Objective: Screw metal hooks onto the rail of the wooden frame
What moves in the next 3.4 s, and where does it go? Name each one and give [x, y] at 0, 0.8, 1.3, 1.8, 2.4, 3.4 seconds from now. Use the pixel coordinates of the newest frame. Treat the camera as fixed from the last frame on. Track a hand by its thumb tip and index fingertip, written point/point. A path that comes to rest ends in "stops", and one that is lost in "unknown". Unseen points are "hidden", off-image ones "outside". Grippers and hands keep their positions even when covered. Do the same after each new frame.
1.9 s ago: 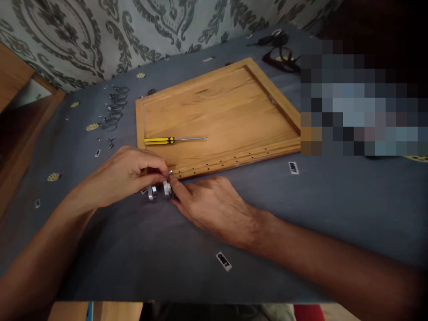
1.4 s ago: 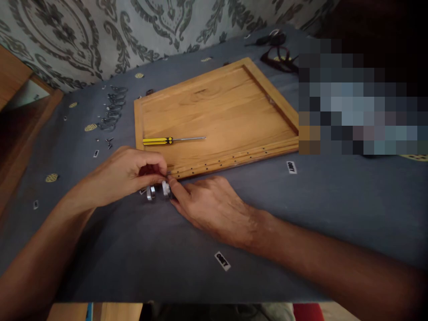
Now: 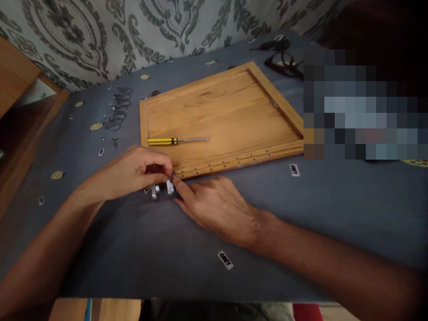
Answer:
yellow and black screwdriver: [175, 141] [175, 141] [173, 141] [169, 137] [117, 132] [135, 145]
left hand: [168, 175]/[165, 181] [154, 147]/[156, 140] [152, 142]/[151, 145] [155, 141]/[154, 139] [94, 96]/[95, 75] [132, 127]/[131, 104]

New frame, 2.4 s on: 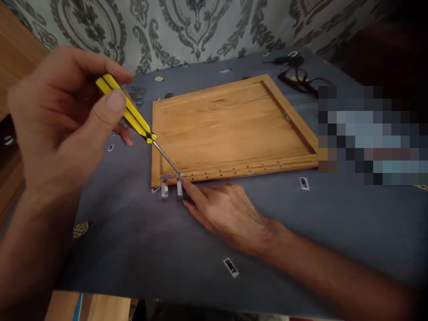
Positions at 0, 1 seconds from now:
yellow and black screwdriver: [143, 130] [157, 144]
left hand: [131, 94]/[131, 74] [159, 127]/[160, 105]

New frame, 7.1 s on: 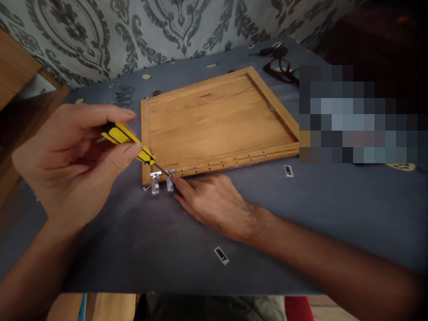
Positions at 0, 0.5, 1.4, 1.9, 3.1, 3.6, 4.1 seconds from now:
left hand: [141, 144]/[126, 111] [141, 141]/[127, 112] [134, 135]/[124, 105] [139, 139]/[130, 108] [147, 128]/[135, 102] unknown

